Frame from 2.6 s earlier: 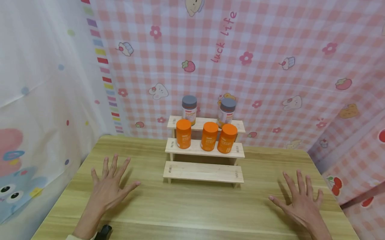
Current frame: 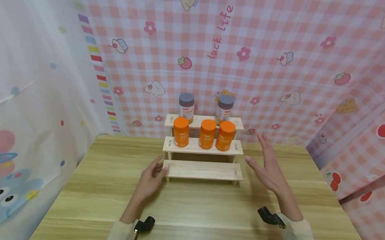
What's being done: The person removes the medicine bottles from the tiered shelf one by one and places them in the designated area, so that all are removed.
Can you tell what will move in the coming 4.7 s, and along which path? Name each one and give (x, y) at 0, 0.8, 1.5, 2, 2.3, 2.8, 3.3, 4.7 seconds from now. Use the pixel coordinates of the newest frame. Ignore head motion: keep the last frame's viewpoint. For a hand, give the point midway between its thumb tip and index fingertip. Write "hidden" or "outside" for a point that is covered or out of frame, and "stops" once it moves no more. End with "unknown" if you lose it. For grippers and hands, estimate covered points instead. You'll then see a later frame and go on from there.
gray-capped bottle with white label: (224, 109) (224, 109) (224, 109) (224, 109) (224, 109) (224, 109) (227, 109) (252, 116)
right hand: (248, 144) (240, 132) (232, 117) (230, 108) (225, 105) (223, 104) (225, 103) (249, 110)

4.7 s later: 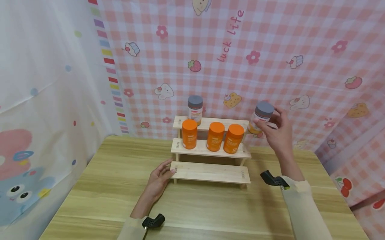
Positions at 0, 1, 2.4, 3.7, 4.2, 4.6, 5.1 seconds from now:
gray-capped bottle with white label: (260, 119) (274, 137) (267, 154) stops
right hand: (258, 113) (271, 131) (266, 149) (272, 139) (270, 131) (261, 124) (245, 118)

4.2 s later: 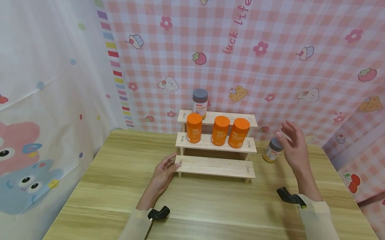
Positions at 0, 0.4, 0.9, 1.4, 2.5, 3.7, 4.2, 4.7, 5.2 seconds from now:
gray-capped bottle with white label: (200, 104) (200, 104) (200, 104) (200, 104) (200, 104) (201, 104) (205, 101) (216, 94) (231, 94)
right hand: (277, 126) (267, 119) (250, 112) (234, 107) (213, 97) (196, 99) (203, 94) (213, 88) (228, 88)

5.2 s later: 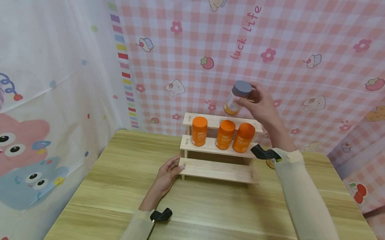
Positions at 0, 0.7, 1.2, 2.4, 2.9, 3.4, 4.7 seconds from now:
gray-capped bottle with white label: (238, 98) (260, 103) (276, 111) (302, 134) (308, 143) (302, 151) (296, 161)
right hand: (235, 92) (256, 97) (271, 105) (297, 126) (301, 135) (297, 144) (292, 154)

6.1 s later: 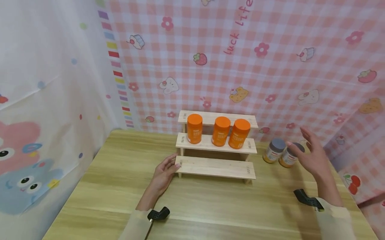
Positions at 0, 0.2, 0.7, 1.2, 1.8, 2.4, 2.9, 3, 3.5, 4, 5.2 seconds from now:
orange medicine bottle: (239, 134) (239, 134) (239, 134) (239, 134) (239, 134) (239, 133) (242, 134) (243, 134) (253, 138) (265, 146) (280, 157)
right hand: (289, 133) (286, 133) (274, 132) (261, 132) (242, 132) (234, 132) (237, 132) (238, 132) (247, 135) (258, 143) (274, 153)

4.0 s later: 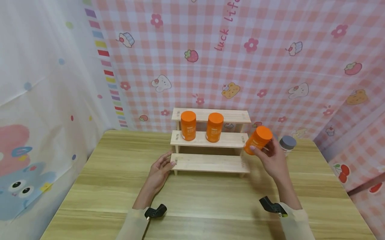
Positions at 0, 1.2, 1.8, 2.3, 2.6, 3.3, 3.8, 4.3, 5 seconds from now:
orange medicine bottle: (258, 141) (273, 151) (272, 159) stops
right hand: (251, 138) (267, 148) (266, 154) (266, 155) (266, 155) (272, 145) (263, 141) (248, 141) (228, 132)

